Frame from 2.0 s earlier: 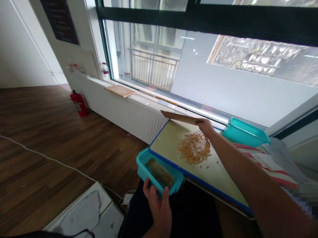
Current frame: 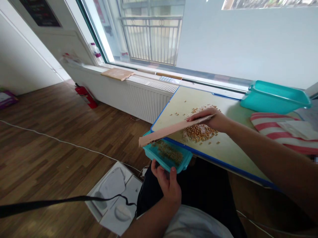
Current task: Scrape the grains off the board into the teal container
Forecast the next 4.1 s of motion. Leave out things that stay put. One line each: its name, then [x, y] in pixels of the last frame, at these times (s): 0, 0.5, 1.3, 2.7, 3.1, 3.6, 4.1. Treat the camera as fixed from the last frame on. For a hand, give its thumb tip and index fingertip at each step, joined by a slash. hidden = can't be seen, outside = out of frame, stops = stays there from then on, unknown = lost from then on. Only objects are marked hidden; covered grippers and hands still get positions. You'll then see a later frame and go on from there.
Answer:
brown cardboard sheet: [174, 129] [176, 139] [179, 88] [172, 113] [168, 130] [177, 128] [234, 142]
teal container with grains: [168, 154] [168, 159] [166, 152] [158, 144] [162, 149] [163, 151] [164, 151]
left hand: [171, 168]/[169, 168] [172, 167]/[170, 165] [170, 167]/[170, 167] [154, 158]/[154, 160] [161, 162]/[161, 165] [165, 164]/[164, 164] [167, 165]/[166, 167]
right hand: [194, 123]/[190, 121] [196, 127]/[192, 125] [198, 97]/[197, 94] [187, 113]/[182, 109] [187, 123]/[183, 122] [196, 126]/[192, 123] [254, 176]/[254, 162]

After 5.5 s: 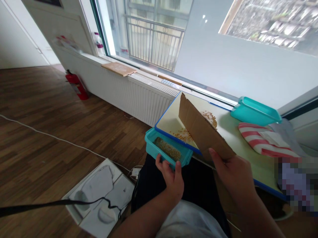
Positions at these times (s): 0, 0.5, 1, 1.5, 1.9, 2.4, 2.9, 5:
brown cardboard sheet: [203, 131] [202, 132] [201, 139] [168, 99] [169, 117] [171, 133] [174, 139] [247, 174]
teal container with grains: [168, 149] [167, 149] [167, 149] [163, 145] [163, 144] [166, 150] [169, 149] [171, 152]
pile of yellow and white grains: [209, 120] [208, 121] [207, 122] [200, 128] stops
left hand: [177, 163]/[174, 163] [176, 163]/[173, 164] [176, 162]/[174, 164] [168, 157]/[167, 160] [167, 157]/[166, 159] [170, 159]/[169, 159] [174, 162]/[172, 162] [181, 165]/[177, 167]
right hand: [212, 151]/[214, 162] [208, 154]/[214, 166] [208, 163]/[212, 174] [188, 111]/[188, 111] [187, 116]/[182, 113] [194, 126]/[189, 125] [201, 135]/[191, 131] [251, 209]/[246, 220]

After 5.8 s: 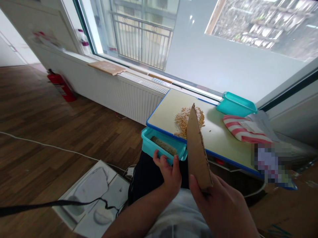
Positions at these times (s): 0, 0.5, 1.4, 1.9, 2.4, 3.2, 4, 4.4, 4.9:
brown cardboard sheet: [197, 149] [189, 151] [177, 106] [163, 97] [175, 99] [173, 107] [167, 119] [166, 127] [166, 131]
teal container with grains: [163, 146] [161, 146] [161, 145] [160, 143] [160, 144] [161, 143] [158, 142] [160, 142] [161, 144]
left hand: [174, 156]/[171, 158] [173, 156]/[171, 159] [170, 154]/[168, 157] [166, 154]/[164, 155] [165, 155]/[163, 156] [165, 155]/[164, 156] [166, 152]/[163, 153] [166, 153]/[164, 154] [168, 155]/[165, 155]
right hand: [195, 178]/[193, 169] [192, 182]/[184, 169] [200, 129]/[198, 130] [183, 95]/[180, 94] [191, 100]/[189, 98] [193, 111]/[189, 110] [189, 119]/[181, 115] [189, 122]/[181, 119] [190, 126]/[182, 122]

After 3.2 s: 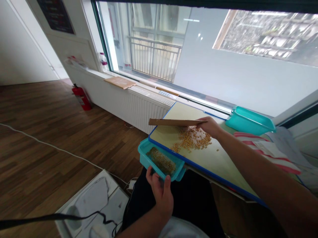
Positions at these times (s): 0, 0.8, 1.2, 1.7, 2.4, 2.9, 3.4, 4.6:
brown cardboard sheet: [176, 122] [169, 135] [167, 144] [167, 148] [170, 126] [170, 111] [171, 111] [170, 131]
teal container with grains: [161, 161] [159, 160] [160, 160] [161, 162] [162, 163] [157, 158] hidden [151, 151]
left hand: [165, 176]/[164, 176] [165, 172]/[163, 172] [166, 173]/[164, 174] [168, 176]/[165, 175] [169, 176]/[167, 178] [158, 170]/[157, 170] unknown
right hand: [198, 127]/[193, 126] [193, 136]/[185, 131] [192, 141]/[183, 137] [193, 145]/[184, 140] [193, 131]/[191, 126] [189, 114]/[187, 114] [189, 115]/[186, 115] [191, 136]/[187, 140]

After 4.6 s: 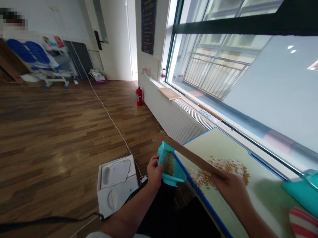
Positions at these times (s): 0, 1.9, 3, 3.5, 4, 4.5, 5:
brown cardboard sheet: [194, 157] [226, 204] [170, 206] [240, 140] [195, 144] [191, 156] [185, 165]
teal container with grains: [170, 165] [176, 213] [165, 215] [165, 185] [169, 184] [172, 186] [175, 187]
left hand: [161, 167]/[161, 169] [174, 232]/[169, 231] [160, 197]/[157, 200] [159, 182]/[156, 185] [160, 184]/[158, 187] [166, 185]/[163, 187] [170, 182]/[168, 185]
right hand: [213, 175]/[209, 175] [206, 230]/[196, 224] [185, 237]/[186, 223] [248, 179]/[252, 182] [217, 161]/[214, 158] [216, 173]/[210, 164] [212, 182]/[205, 174]

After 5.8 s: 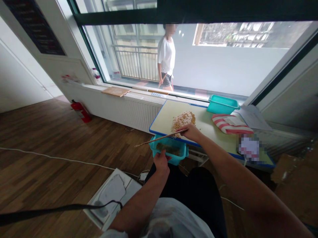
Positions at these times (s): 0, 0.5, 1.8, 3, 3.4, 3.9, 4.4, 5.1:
brown cardboard sheet: [162, 138] [187, 120] [217, 140] [197, 141] [193, 143] [192, 145] [181, 122] [179, 124]
left hand: [164, 149]/[164, 152] [165, 149]/[165, 152] [168, 149]/[167, 151] [170, 149]/[170, 152] [170, 149]/[170, 153] [169, 149]/[169, 153] [168, 148]/[168, 151] [170, 148]/[170, 152]
right hand: [182, 133]/[175, 131] [206, 130]/[204, 127] [233, 155]/[236, 154] [207, 159]/[206, 155] [201, 164]/[199, 157] [200, 166]/[202, 171] [196, 133]/[194, 129] [194, 130]/[191, 128]

